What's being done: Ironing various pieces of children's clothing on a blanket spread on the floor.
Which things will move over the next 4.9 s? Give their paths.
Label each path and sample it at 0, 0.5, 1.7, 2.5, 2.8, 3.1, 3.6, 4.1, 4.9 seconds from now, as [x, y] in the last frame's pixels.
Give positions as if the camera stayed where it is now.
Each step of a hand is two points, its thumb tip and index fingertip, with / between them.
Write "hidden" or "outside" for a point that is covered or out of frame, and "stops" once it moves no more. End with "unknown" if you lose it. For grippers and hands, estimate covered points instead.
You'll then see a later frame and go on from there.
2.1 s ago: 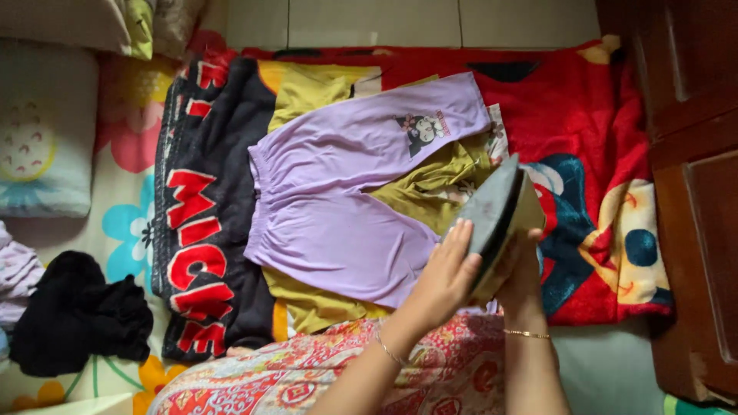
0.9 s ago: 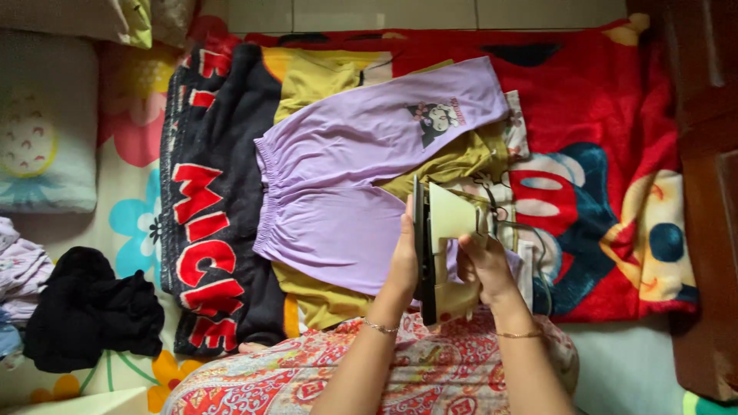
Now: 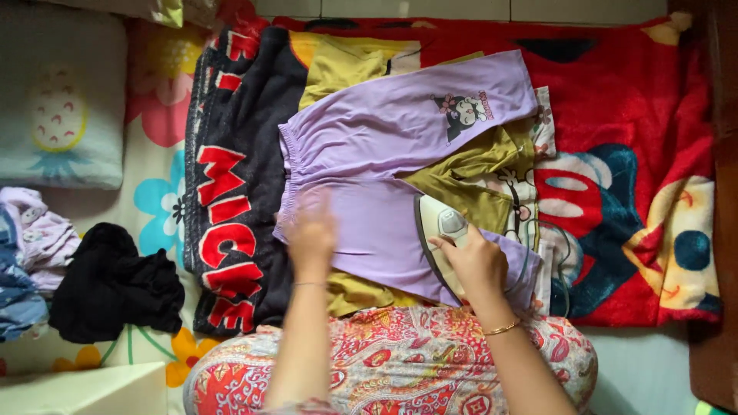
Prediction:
white electric iron: [450, 244] [447, 241] [363, 226] [373, 240] [420, 229] [423, 244] [393, 222] [381, 235] [381, 229]
left hand: [333, 217]/[323, 190] [356, 217]/[351, 190] [304, 219]/[285, 224] [307, 220]/[288, 216] stops
right hand: [430, 240]/[461, 238] [429, 238]/[455, 229] [346, 232]/[369, 212] [357, 247]/[383, 225] [397, 221]/[427, 217] [407, 251]/[429, 233] [378, 220]/[399, 198] [369, 241]/[386, 223] [366, 227]/[389, 208]

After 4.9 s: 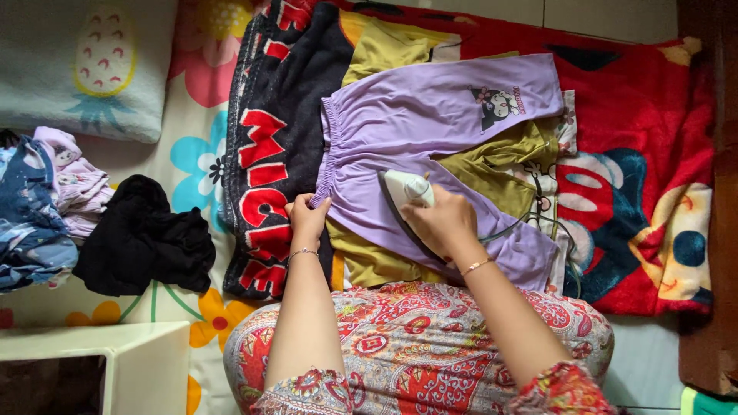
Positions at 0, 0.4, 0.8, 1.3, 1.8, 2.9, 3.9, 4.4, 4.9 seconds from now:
white electric iron: [416, 211] [416, 238] [410, 235] [406, 227] [404, 226] [397, 217] [429, 212] [449, 217] [411, 208]
left hand: [330, 200]/[315, 197] [329, 200]/[314, 198] [321, 200]/[304, 210] [335, 209]/[333, 210] stops
right hand: [404, 208]/[424, 192] [406, 250]/[419, 225] [400, 247]/[410, 221] [395, 236]/[411, 216] [391, 235]/[403, 216] [384, 216]/[404, 203] [418, 211]/[435, 197] [438, 215]/[454, 199] [403, 210]/[418, 196]

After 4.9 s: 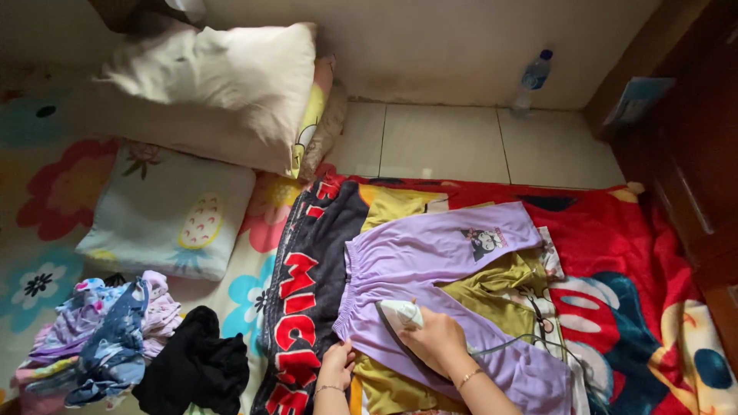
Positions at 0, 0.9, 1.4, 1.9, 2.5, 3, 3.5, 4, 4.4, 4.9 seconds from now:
white electric iron: [411, 331] [412, 328] [446, 325] [469, 325] [466, 325] [449, 321] [458, 347] [420, 320] [438, 350] [420, 347]
right hand: [402, 333]/[417, 319] [401, 328]/[416, 313] [433, 322]/[453, 315] [452, 320]/[477, 316] [451, 320]/[473, 315] [434, 320]/[456, 310] [445, 351]/[465, 334] [407, 321]/[423, 305] [426, 357]/[446, 338] [409, 355]/[422, 333]

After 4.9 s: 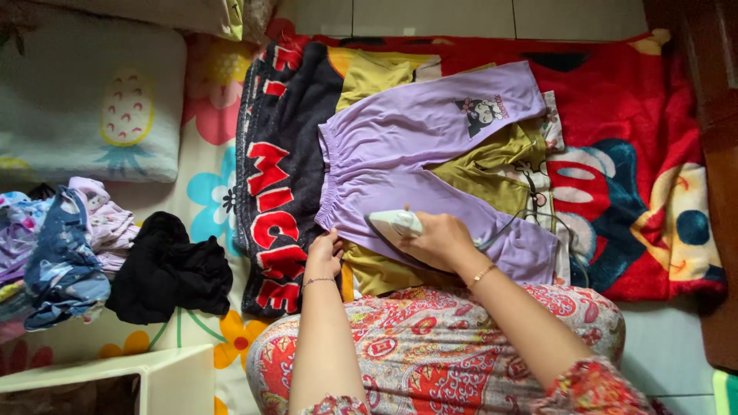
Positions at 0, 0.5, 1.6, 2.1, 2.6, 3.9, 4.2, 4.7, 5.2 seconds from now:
white electric iron: [409, 236] [392, 242] [401, 240] [422, 239] [410, 218] [415, 221] [418, 204] [435, 216] [462, 230]
right hand: [399, 245]/[411, 223] [381, 253]/[388, 222] [389, 248]/[410, 230] [409, 246]/[428, 225] [392, 212]/[414, 205] [400, 222]/[418, 205] [400, 198]/[424, 193] [419, 211]/[446, 210] [443, 224]/[472, 224]

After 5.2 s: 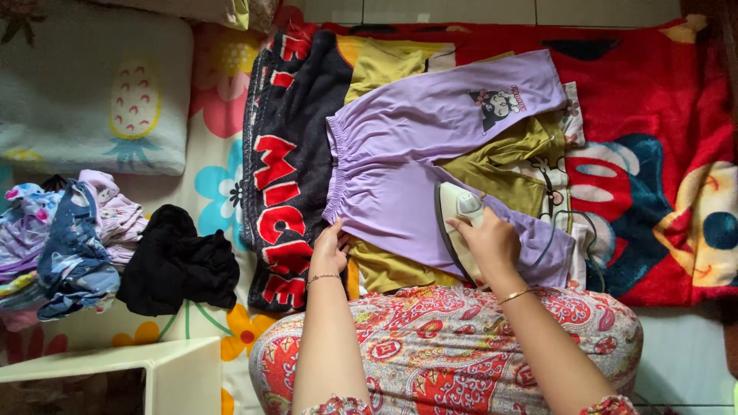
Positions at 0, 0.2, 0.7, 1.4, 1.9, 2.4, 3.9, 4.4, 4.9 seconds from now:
white electric iron: [466, 228] [462, 213] [455, 238] [422, 222] [413, 205] [424, 206] [405, 224] [393, 208] [386, 200]
right hand: [447, 222]/[477, 222] [442, 206]/[469, 205] [441, 242]/[459, 224] [409, 232]/[422, 209] [401, 206]/[416, 187] [409, 203]/[433, 193] [396, 234]/[408, 206] [393, 208]/[395, 190] [375, 202]/[385, 182]

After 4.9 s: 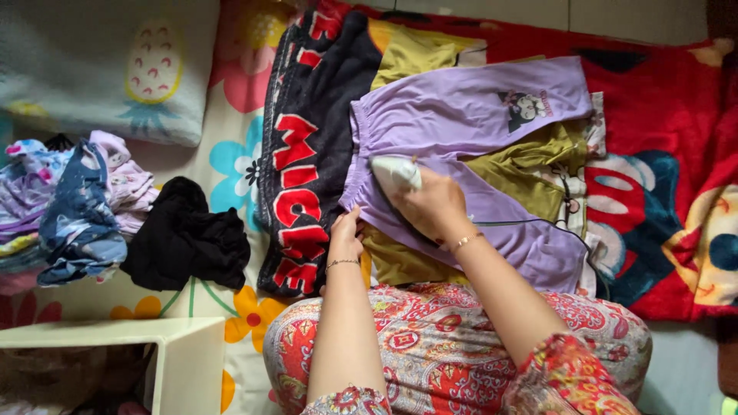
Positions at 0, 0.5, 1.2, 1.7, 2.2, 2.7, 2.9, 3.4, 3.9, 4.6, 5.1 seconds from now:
white electric iron: [407, 191] [443, 225] [472, 215] [491, 229] [458, 186] [535, 238] [533, 241] [531, 237] [539, 248] [538, 254] [551, 260]
left hand: [358, 205]/[359, 205] [357, 206]/[359, 206] [358, 209]/[358, 209] [417, 212]/[403, 185] [425, 229]/[406, 191] [428, 229]/[406, 190] [430, 230]/[412, 191] [458, 247]/[451, 204] [458, 245]/[448, 205] [460, 242]/[453, 230] [449, 231]/[440, 214]
right hand: [397, 192]/[407, 173] [433, 224]/[451, 211] [456, 210]/[478, 198] [477, 229]/[506, 226] [443, 182]/[469, 179] [525, 246]/[544, 228] [523, 247]/[540, 226] [518, 248]/[531, 219] [529, 261]/[545, 242] [530, 271]/[535, 236] [542, 277]/[548, 241]

